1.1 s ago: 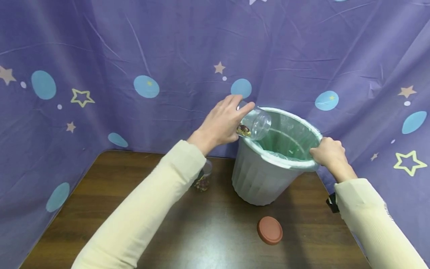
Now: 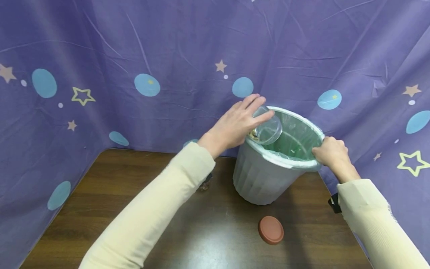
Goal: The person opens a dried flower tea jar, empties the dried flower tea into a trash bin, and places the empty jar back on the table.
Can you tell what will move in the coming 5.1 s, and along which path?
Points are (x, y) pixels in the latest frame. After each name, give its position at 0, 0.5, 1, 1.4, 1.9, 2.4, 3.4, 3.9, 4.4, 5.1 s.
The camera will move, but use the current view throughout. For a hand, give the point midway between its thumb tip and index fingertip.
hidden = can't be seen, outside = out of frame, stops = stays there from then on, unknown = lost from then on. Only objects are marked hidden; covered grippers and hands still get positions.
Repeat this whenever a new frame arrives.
wide open clear plastic jar: (263, 125) (265, 127) (263, 124) (259, 122) (257, 119) (256, 118) (262, 121) (261, 121) (260, 120) (265, 125)
left hand: (256, 118) (261, 123) (254, 119) (243, 117) (244, 117) (246, 112) (259, 109) (255, 107) (250, 108) (260, 112)

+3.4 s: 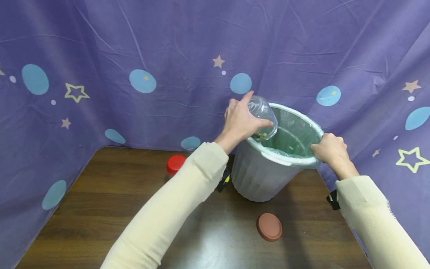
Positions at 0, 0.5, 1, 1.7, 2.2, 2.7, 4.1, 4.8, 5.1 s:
wide open clear plastic jar: (260, 118) (259, 118) (258, 117) (264, 122) (266, 122) (271, 125) (273, 127) (261, 121) (254, 116)
left hand: (257, 106) (253, 104) (248, 105) (258, 109) (263, 114) (270, 122) (270, 122) (254, 106) (241, 103)

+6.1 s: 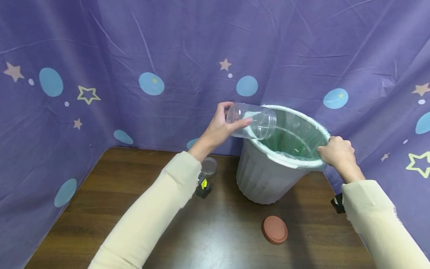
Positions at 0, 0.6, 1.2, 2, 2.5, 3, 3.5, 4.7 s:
wide open clear plastic jar: (251, 121) (249, 126) (248, 129) (236, 140) (228, 143) (224, 152) (223, 162) (219, 187)
left hand: (237, 112) (238, 122) (240, 126) (234, 137) (225, 139) (221, 148) (220, 159) (216, 186)

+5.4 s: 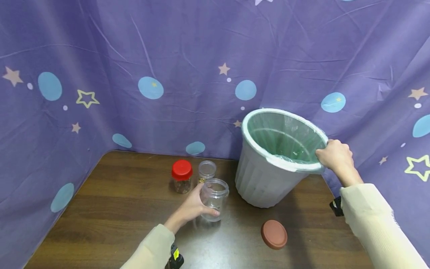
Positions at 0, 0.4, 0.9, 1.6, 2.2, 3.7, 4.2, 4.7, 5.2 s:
wide open clear plastic jar: (214, 200) (212, 203) (211, 205) (212, 207) (211, 210) (212, 216) (210, 215) stops
left hand: (211, 198) (209, 201) (207, 204) (208, 206) (206, 209) (205, 217) stops

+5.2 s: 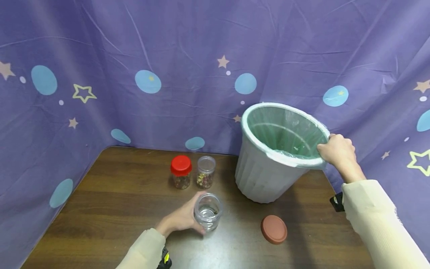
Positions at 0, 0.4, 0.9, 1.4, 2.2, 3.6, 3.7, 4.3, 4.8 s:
left hand: (203, 214) (204, 212) (204, 214) (204, 214) (199, 201) (184, 179) (183, 177) (180, 172) (184, 175)
right hand: (321, 147) (321, 147) (321, 147) (322, 148) (318, 144) (318, 130) (311, 130) (261, 135) (223, 156)

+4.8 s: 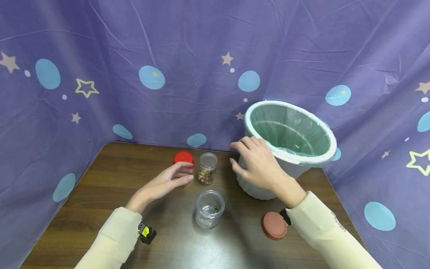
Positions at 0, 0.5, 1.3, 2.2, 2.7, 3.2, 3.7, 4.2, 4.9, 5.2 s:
slim clear-lidded jar of dried flowers: (208, 169) (208, 169) (208, 169) (208, 169) (206, 175) (205, 177) (208, 175) (210, 170) (215, 171) (215, 172)
left hand: (187, 171) (187, 178) (194, 177) (195, 183) (196, 183) (197, 185) (196, 181) (197, 174) (202, 176) (203, 177)
right hand: (227, 153) (219, 167) (219, 169) (198, 167) (200, 167) (201, 167) (207, 164) (211, 159) (218, 158) (218, 160)

